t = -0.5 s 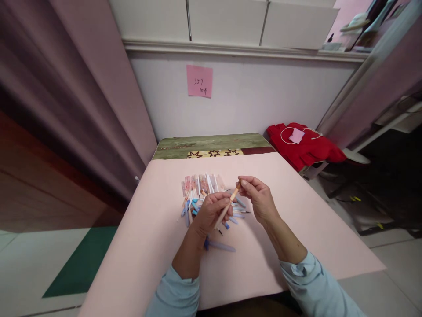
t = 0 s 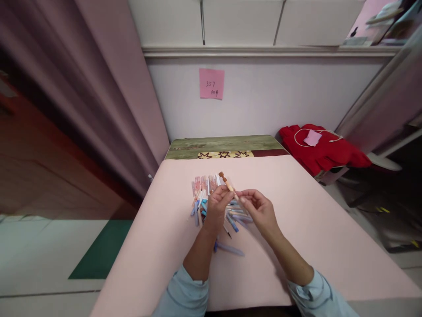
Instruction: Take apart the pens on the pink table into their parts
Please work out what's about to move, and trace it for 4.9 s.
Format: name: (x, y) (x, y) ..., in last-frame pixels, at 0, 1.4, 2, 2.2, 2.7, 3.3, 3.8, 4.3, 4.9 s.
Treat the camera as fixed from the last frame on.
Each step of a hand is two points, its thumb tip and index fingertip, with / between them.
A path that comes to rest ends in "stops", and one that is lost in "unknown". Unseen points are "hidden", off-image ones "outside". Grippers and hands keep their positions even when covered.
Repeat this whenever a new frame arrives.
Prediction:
peach pen with brown bear topper: (232, 190) (236, 196) (237, 190) (265, 173) (287, 168) (283, 168) (279, 168) (279, 170) (280, 172)
left hand: (234, 192)/(234, 190) (220, 187)/(220, 179) (221, 186)/(214, 175) (214, 183)/(211, 177) (196, 182)/(195, 179) (191, 194)/(189, 193) (183, 196)/(179, 192) (184, 197)/(186, 192) (184, 197)/(188, 194)
right hand: (242, 198)/(241, 194) (239, 207)/(240, 204) (243, 202)/(242, 201) (267, 186)/(267, 186) (289, 177)/(289, 179) (286, 176)/(286, 178) (285, 177)/(287, 178) (286, 179)/(289, 180) (287, 178)/(291, 179)

